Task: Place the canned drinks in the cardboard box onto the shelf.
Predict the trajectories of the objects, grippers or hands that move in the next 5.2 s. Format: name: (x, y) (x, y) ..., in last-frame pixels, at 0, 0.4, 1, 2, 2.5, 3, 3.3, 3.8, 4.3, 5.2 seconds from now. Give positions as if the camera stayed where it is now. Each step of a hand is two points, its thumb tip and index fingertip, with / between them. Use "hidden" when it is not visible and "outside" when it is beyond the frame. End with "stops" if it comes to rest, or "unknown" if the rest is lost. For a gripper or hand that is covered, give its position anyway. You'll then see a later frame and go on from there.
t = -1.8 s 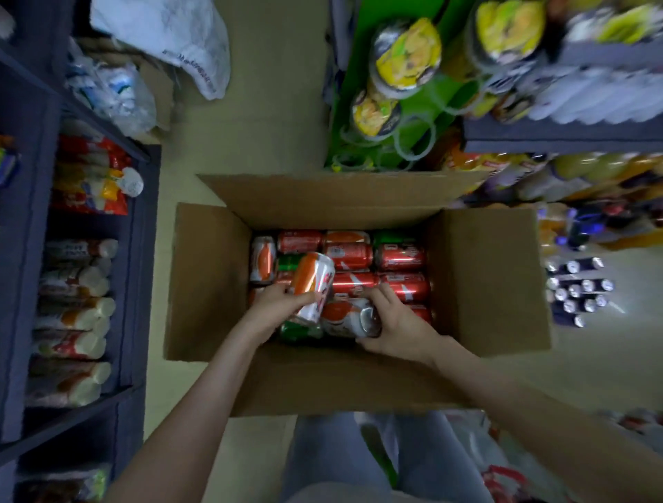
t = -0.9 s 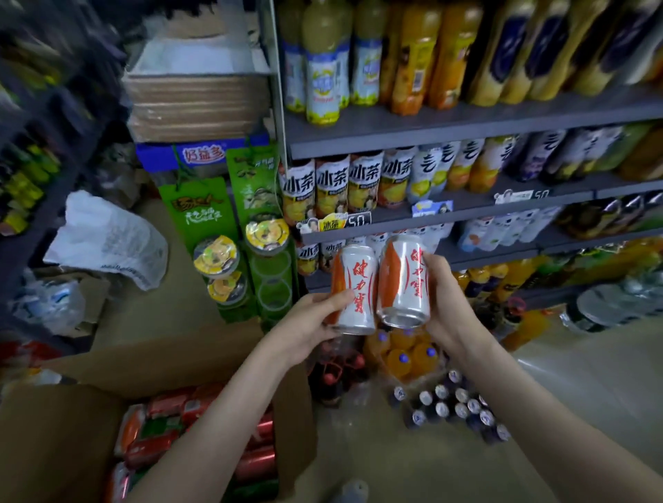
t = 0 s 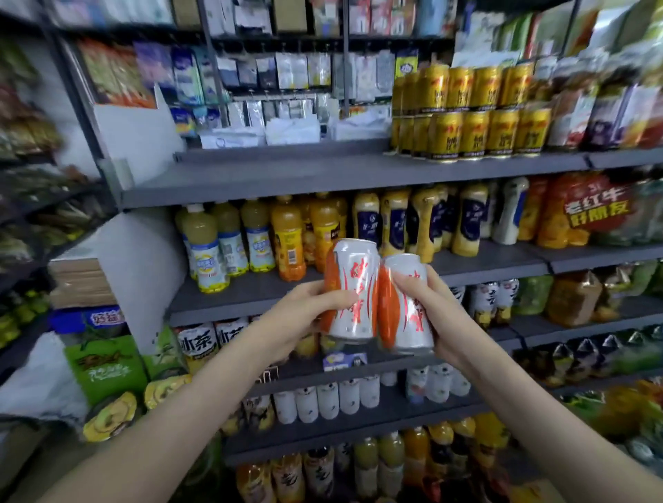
white and orange drink can: (350, 290) (304, 170) (170, 110) (184, 117) (236, 142) (249, 140) (223, 148) (202, 147) (205, 152) (257, 141)
white and orange drink can: (405, 304) (415, 204) (281, 115) (266, 137) (262, 130) (256, 130) (256, 130) (258, 129) (255, 135) (245, 121)
left hand: (364, 302)/(362, 291) (313, 178)/(316, 175) (183, 115)/(178, 115) (197, 123)/(194, 119) (245, 147)/(245, 141) (257, 145)/(252, 140) (234, 149)/(221, 142) (214, 145)/(194, 130) (216, 144)/(200, 142) (253, 145)/(249, 144)
right hand: (389, 277)/(393, 268) (407, 186)/(407, 159) (267, 99)/(284, 87) (264, 132)/(271, 112) (247, 101)/(257, 94) (262, 104)/(272, 92) (279, 135)/(249, 131) (260, 144)/(275, 137) (254, 143)/(276, 126) (253, 158)/(252, 147)

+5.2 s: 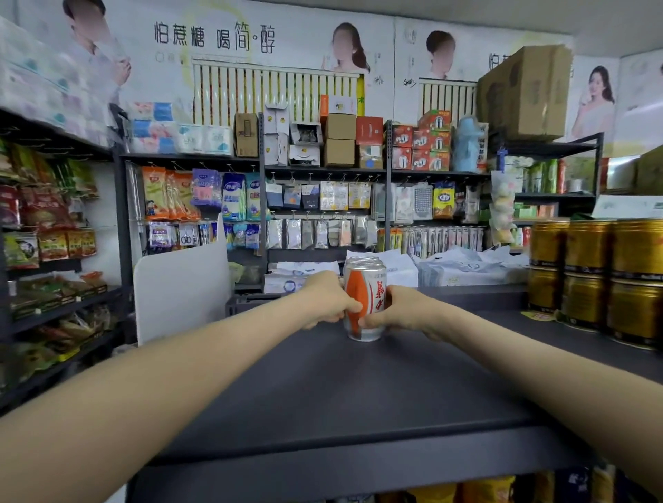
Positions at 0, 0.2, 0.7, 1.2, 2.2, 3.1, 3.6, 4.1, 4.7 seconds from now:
left hand: (361, 308)/(353, 305) (368, 310)/(360, 303) (373, 348)/(359, 303) unknown
right hand: (360, 328)/(356, 308) (371, 328)/(364, 310) (401, 352)/(401, 303) unknown

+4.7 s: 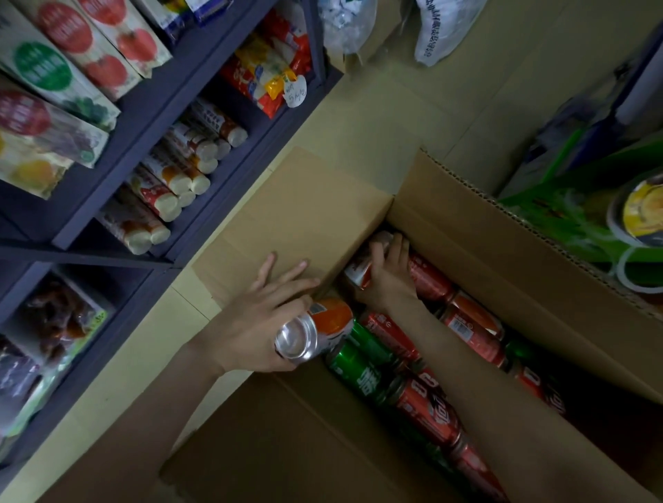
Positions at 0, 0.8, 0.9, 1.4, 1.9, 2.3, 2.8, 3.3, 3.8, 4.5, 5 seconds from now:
white and orange drink can: (369, 262) outside outside hidden hidden hidden hidden hidden hidden hidden hidden
left hand: (303, 361)/(311, 305) outside unknown

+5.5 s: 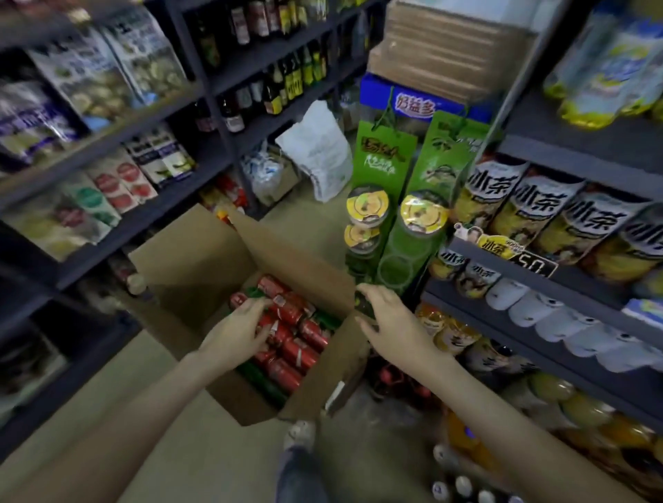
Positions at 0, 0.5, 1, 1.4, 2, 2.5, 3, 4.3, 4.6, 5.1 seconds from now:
red cola can: (315, 334) (315, 334) (310, 323) (287, 311) (258, 309) (309, 298) outside hidden hidden hidden
red cola can: (300, 354) (300, 354) (300, 354) (300, 354) (298, 341) (345, 306) outside outside outside outside
left hand: (273, 322)/(274, 296) (261, 319)/(272, 289) (274, 327)/(273, 310) (277, 291)/(284, 306) (263, 299)/(258, 298) (315, 298)/(312, 285) outside unknown
right hand: (355, 311)/(354, 276) (299, 315)/(304, 308) (297, 324)/(312, 308) (267, 308)/(292, 292) (293, 354)/(307, 331) (329, 307)/(352, 287) outside outside outside outside

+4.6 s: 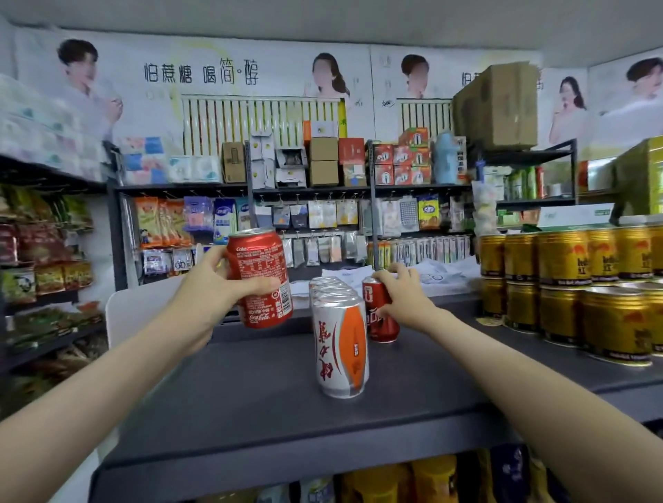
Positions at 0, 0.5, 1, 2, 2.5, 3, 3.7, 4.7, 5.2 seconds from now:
red cola can: (259, 279) (256, 275) (283, 235) (425, 330) (417, 300) (395, 302) (390, 303) hidden hidden
red cola can: (381, 309) (363, 305) (365, 304) (365, 304) (365, 304) (365, 304) (365, 304) hidden hidden
left hand: (279, 288)/(256, 248) (276, 285)/(252, 242) (315, 253)/(273, 201) (366, 338)/(343, 289) (362, 287)/(340, 268) (341, 273)/(363, 283) (330, 271)/(343, 281) unknown
right hand: (378, 311)/(374, 275) (369, 293)/(346, 266) (360, 222)/(363, 191) (408, 349)/(425, 301) (412, 307)/(430, 287) (389, 299)/(400, 268) (407, 305)/(396, 267) unknown

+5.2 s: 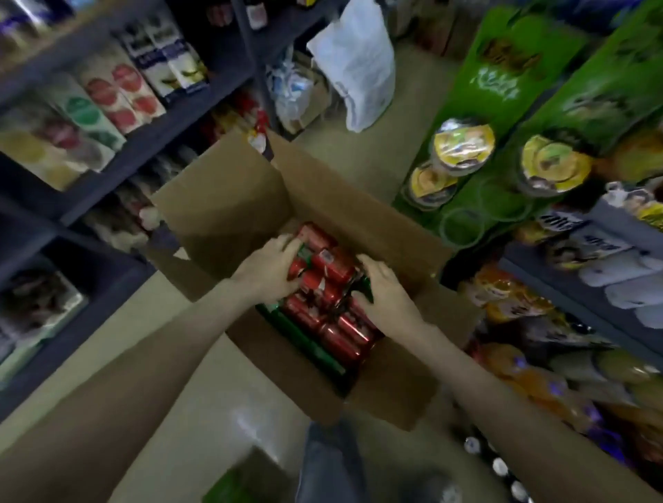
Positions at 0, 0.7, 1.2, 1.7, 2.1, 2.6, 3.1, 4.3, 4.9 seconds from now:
red cola can: (321, 289) (315, 288) (289, 278) (281, 284) (268, 290) (261, 284) (261, 284) (261, 284) hidden
red cola can: (335, 267) (335, 267) (335, 267) (329, 265) (323, 265) (306, 261) (292, 265) outside hidden
red cola can: (341, 345) (341, 345) (341, 345) (341, 345) (341, 345) (341, 345) (339, 323) outside hidden
left hand: (306, 276)/(305, 231) (263, 306)/(262, 290) (299, 278)/(287, 247) (292, 271)/(275, 256) (276, 283)/(257, 267) (318, 271)/(304, 252) (305, 272)/(290, 252) outside unknown
right hand: (354, 288)/(359, 251) (311, 305)/(323, 290) (284, 298)/(295, 273) (323, 283)/(340, 255) (311, 283)/(329, 257) (293, 280)/(316, 256) (315, 335)/(344, 312) outside unknown

